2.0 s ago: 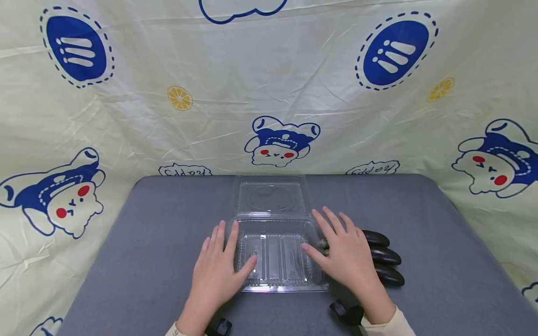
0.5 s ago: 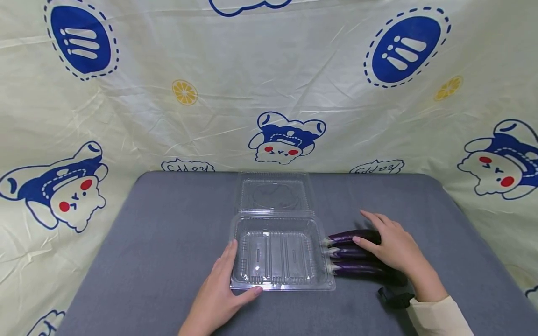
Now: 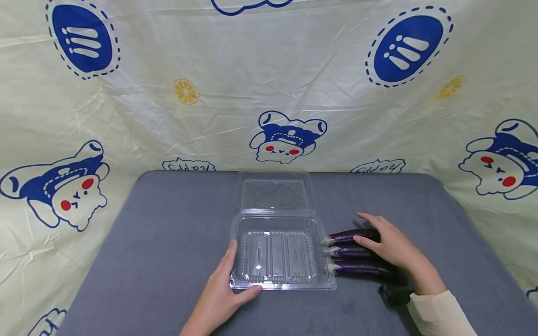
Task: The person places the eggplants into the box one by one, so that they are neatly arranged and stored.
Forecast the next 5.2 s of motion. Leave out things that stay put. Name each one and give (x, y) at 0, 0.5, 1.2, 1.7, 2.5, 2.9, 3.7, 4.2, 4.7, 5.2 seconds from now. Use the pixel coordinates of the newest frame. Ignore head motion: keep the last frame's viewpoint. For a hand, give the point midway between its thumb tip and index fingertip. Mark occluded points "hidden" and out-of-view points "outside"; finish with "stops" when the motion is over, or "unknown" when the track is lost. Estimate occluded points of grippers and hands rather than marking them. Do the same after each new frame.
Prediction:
long purple eggplant: (357, 235) (358, 234) (354, 233) (352, 227) (356, 213) (337, 216) (302, 228) (294, 229) (289, 231) (285, 232)
right hand: (363, 223) (361, 226) (357, 229) (357, 225) (364, 211) (343, 214) (309, 226) (301, 228) (295, 231) (292, 232)

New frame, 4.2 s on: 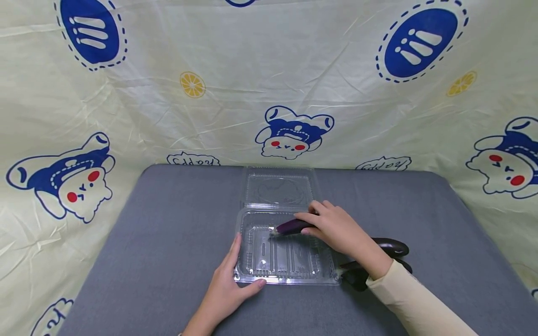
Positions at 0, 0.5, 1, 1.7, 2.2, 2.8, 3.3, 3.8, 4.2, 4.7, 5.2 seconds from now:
long purple eggplant: (300, 225) (294, 227) (291, 228) (287, 229) (285, 234) stops
right hand: (306, 224) (300, 227) (297, 228) (297, 228) (294, 232) (291, 235) (289, 234) (292, 232) (303, 227) (349, 218) (376, 230)

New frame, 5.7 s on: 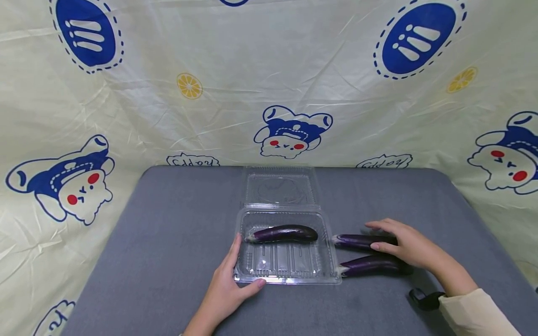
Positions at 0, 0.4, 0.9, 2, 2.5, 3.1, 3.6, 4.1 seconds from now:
long purple eggplant: (369, 242) (364, 237) (360, 235) (363, 220) (350, 219) (320, 229) (306, 234) (300, 236)
right hand: (375, 234) (371, 235) (366, 234) (369, 221) (359, 218) (331, 227) (318, 233) (310, 235)

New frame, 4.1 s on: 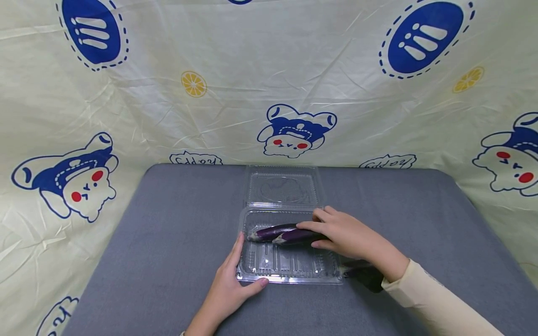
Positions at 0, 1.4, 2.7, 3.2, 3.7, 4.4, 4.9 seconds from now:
long purple eggplant: (307, 235) (289, 243) (284, 245) stops
right hand: (313, 235) (294, 242) (290, 244) (288, 246) (293, 242) (344, 236) (363, 251)

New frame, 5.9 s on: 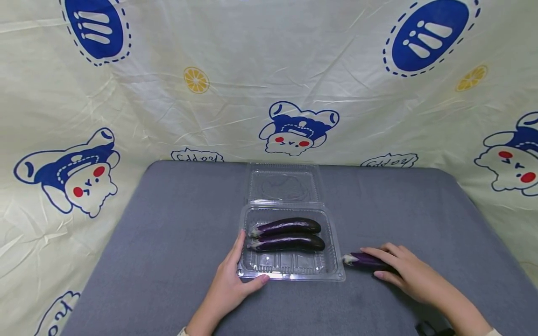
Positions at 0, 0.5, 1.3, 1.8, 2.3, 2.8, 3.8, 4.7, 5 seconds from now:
long purple eggplant: (375, 262) (379, 247) (364, 229) (345, 228) (328, 235) (313, 245) (298, 254) (291, 257) (289, 257)
right hand: (374, 260) (380, 243) (367, 228) (352, 229) (336, 234) (320, 245) (305, 254) (298, 255) (298, 255)

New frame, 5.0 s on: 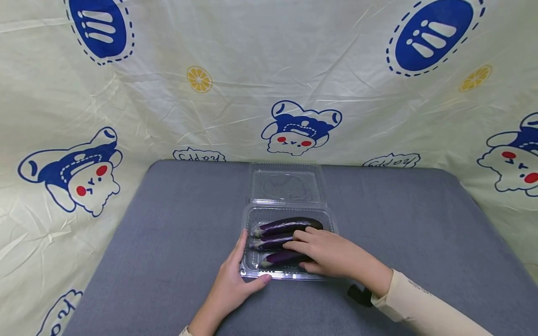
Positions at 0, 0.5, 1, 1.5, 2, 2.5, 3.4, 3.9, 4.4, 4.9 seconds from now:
right hand: (300, 255) (297, 255) (295, 258) (293, 260) (291, 259) (290, 258) (310, 246) (326, 232) (343, 207) (341, 199)

